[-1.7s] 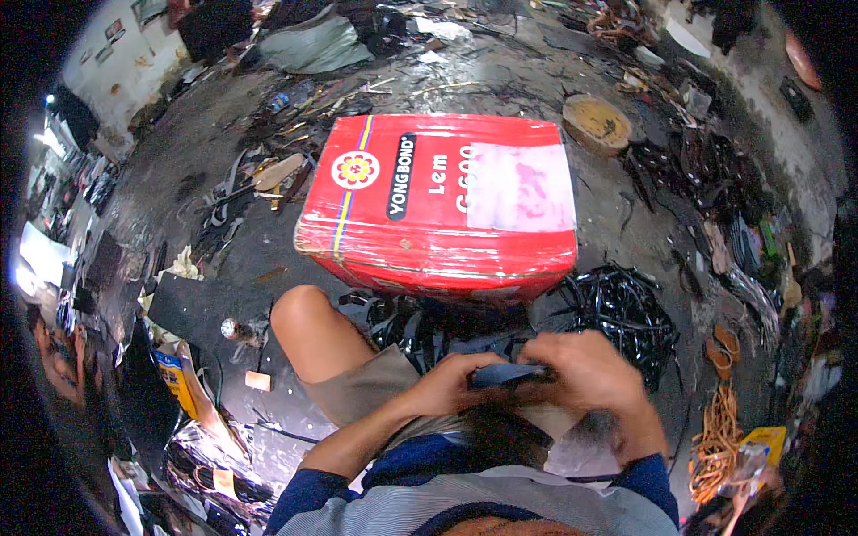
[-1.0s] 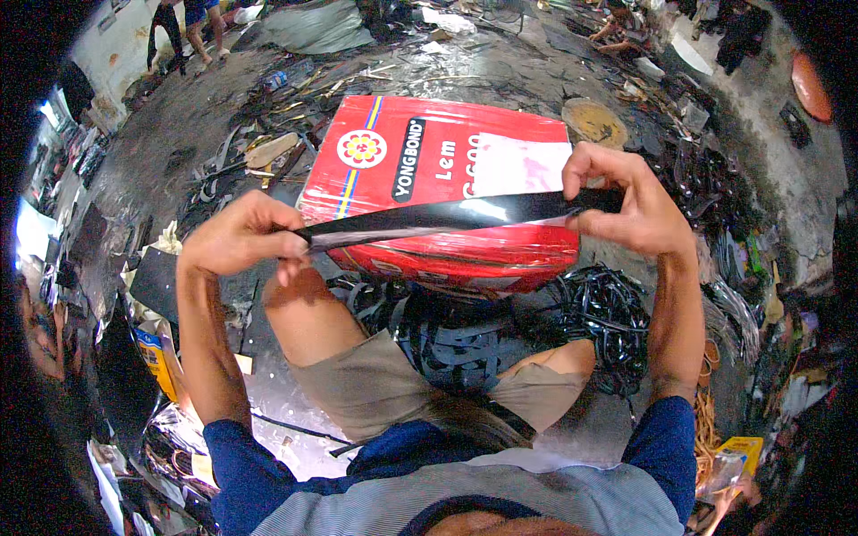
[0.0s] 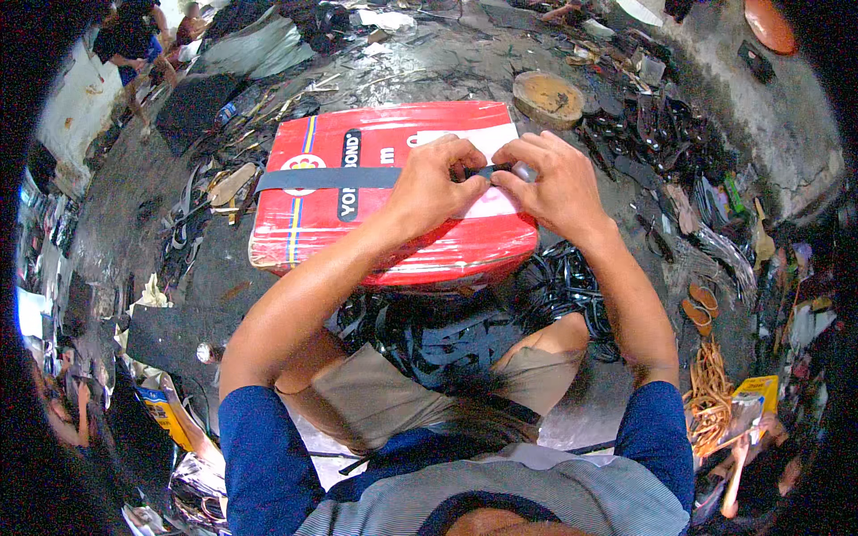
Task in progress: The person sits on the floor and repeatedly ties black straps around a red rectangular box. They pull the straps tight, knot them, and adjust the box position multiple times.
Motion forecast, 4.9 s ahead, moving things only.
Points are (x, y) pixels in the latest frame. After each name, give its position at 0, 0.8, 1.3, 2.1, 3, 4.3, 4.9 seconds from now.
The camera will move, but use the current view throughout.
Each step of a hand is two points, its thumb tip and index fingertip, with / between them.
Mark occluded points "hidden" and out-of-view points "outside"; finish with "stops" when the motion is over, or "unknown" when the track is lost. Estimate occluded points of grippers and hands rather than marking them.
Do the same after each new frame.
black strap: (382, 177) (366, 177) (375, 180) (399, 177) (502, 182) (504, 281) hidden
left hand: (483, 178)/(478, 167) (491, 191)/(489, 175) (484, 178)/(478, 180) (514, 174)/(512, 171) (505, 172)/(506, 170) (492, 191)/(516, 173) (530, 295)/(555, 263)
right hand: (499, 178)/(507, 164) (514, 192)/(515, 169) (508, 182)/(511, 178) (534, 166)/(533, 180) (495, 237)/(497, 246) (527, 288)/(532, 288) (447, 363)/(447, 350)

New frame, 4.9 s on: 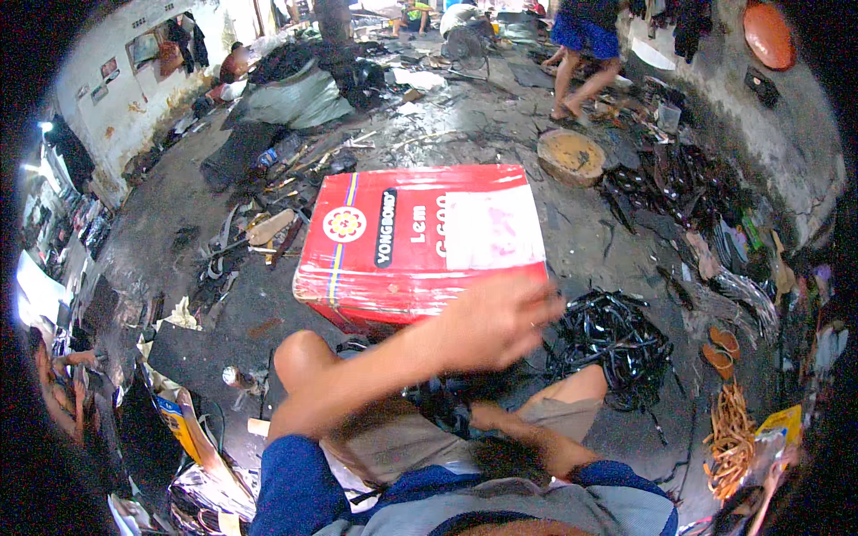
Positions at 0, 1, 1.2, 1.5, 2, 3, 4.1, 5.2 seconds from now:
black strap: hidden (505, 381) (538, 353) (426, 279) (390, 245) (400, 242) (402, 241) (413, 246)
left hand: (535, 337)/(557, 307) (523, 430)/(526, 326) (476, 390)/(467, 395) (303, 326)/(289, 280) (240, 228)/(237, 215) (493, 241)/(490, 233) (493, 235)/(492, 232) (520, 231)/(519, 231)
right hand: (465, 413)/(465, 401) (531, 391)/(527, 371) (575, 343)/(578, 310) (537, 297)/(534, 245) (486, 238)/(483, 232) (515, 242)/(516, 229) (515, 232)/(523, 224) (545, 223)/(533, 236)

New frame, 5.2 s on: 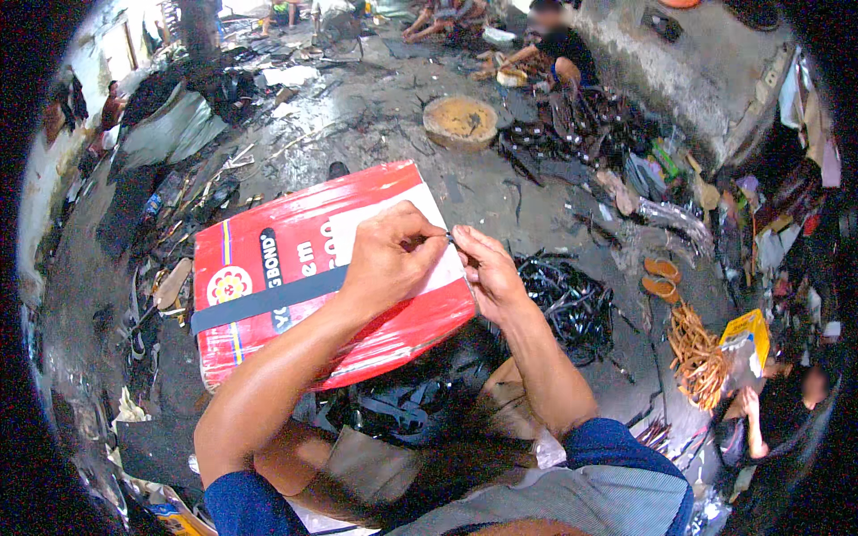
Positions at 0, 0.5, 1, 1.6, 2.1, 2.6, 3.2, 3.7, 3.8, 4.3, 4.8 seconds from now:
black strap: (322, 284) (321, 286) (315, 285) (448, 286) (450, 293) (446, 241) (454, 386) (440, 418) (457, 406) (539, 350) (539, 350)
left hand: (440, 238)/(438, 237) (440, 241)/(434, 242) (437, 247)/(437, 245) (442, 249)/(440, 248) (436, 246)/(436, 243) (438, 243)/(439, 233) (466, 382)/(463, 387) (411, 407)/(412, 414) (394, 409)/(397, 414) (419, 419)/(403, 396) (427, 447)/(416, 395)
right hand: (466, 218)/(455, 235) (443, 190)/(447, 199) (447, 227)/(444, 234) (466, 313)/(467, 317) (465, 315)/(468, 318) (457, 244)/(453, 251) (475, 388)/(470, 394) (465, 419)/(464, 413) (492, 403)/(489, 397) (464, 384)/(470, 375) (484, 436)/(477, 416)

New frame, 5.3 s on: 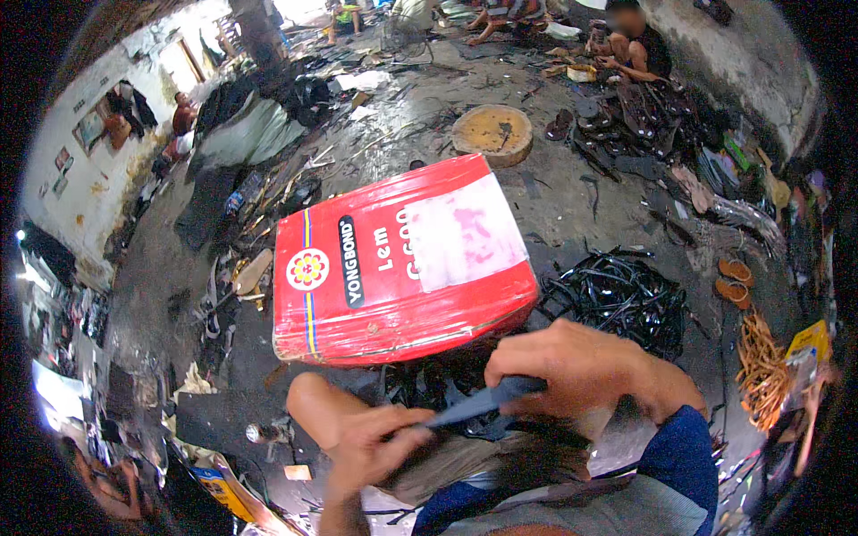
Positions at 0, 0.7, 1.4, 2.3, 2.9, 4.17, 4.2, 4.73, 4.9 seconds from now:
black strap: (476, 403) (351, 266) (372, 285) (373, 270) (377, 268) (397, 275) (395, 272) (386, 280) (525, 236)
left hand: (429, 434)/(429, 413) (234, 296)/(242, 277) (477, 254)/(474, 241) (481, 251)/(479, 240) (487, 253)/(483, 238) (506, 237)/(502, 235) stops
right hand: (515, 415)/(502, 382) (477, 250)/(485, 246) (498, 243)/(499, 231) (498, 249)/(499, 237) (507, 249)/(502, 230) (538, 208)/(529, 235) (545, 200)/(530, 233) (510, 228)/(509, 233) (519, 276)/(521, 280)

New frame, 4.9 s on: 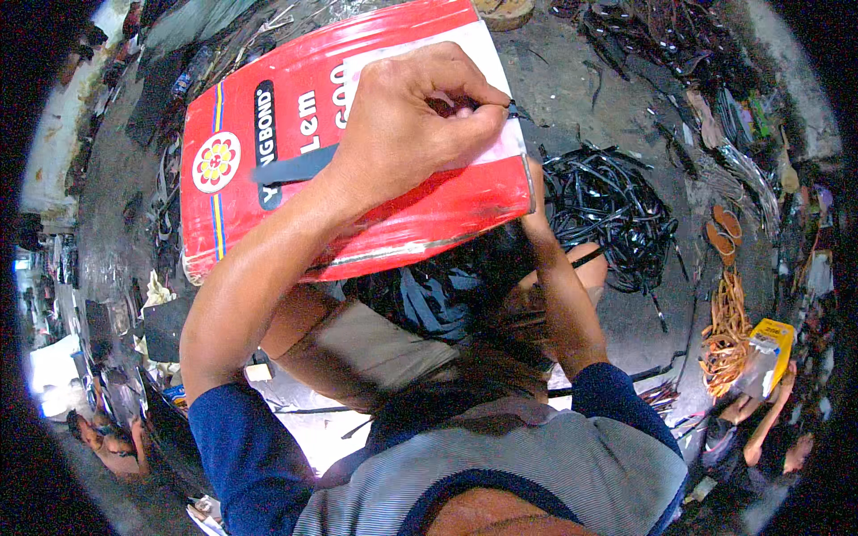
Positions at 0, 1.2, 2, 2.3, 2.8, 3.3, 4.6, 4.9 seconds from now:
black strap: (513, 111) (604, 205) hidden hidden hidden hidden hidden hidden
black strap: hidden hidden (469, 326) (312, 233) (341, 122) (304, 139) (301, 135) (310, 141)
left hand: (490, 108)/(492, 107) (490, 155)/(511, 91) (442, 350)/(437, 302) (174, 237)/(174, 246) (336, 77)/(316, 26) (451, 105)/(445, 87) (449, 100)/(443, 96) (469, 99)/(463, 95)
right hand: (497, 154)/(499, 158) (633, 192)/(649, 195) (492, 333)/(495, 298) (536, 236)/(547, 207) (459, 90)/(464, 67) (479, 96)/(481, 79) (479, 87)/(500, 81) (486, 82)/(502, 106)

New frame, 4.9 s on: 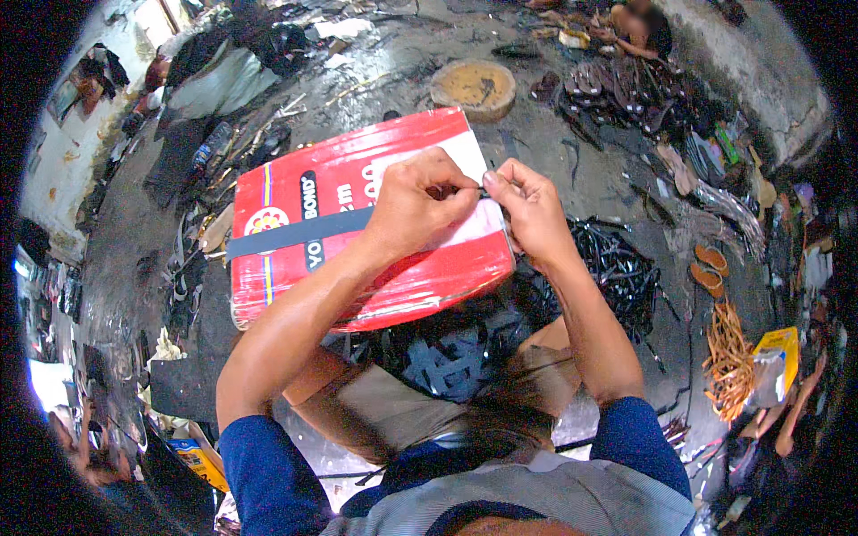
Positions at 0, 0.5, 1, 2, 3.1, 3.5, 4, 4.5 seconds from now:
black strap: (351, 221) (363, 219) (489, 186) (509, 239) hidden hidden hidden hidden
black strap: hidden hidden hidden hidden (474, 367) (428, 332) (360, 219) (347, 224)
left hand: (471, 191)/(466, 188) (482, 187)/(478, 184) (480, 185)/(477, 188) (467, 200)/(497, 181) (480, 387)/(478, 348) (350, 368)/(305, 325) (211, 211)/(199, 193) (459, 200)/(451, 183)
right hand: (482, 177)/(495, 195) (481, 129)/(497, 140) (492, 225)/(496, 230) (533, 275)/(543, 270) (494, 360)/(495, 342) (525, 332)/(523, 287) (477, 191)/(475, 180) (477, 190)/(480, 177)

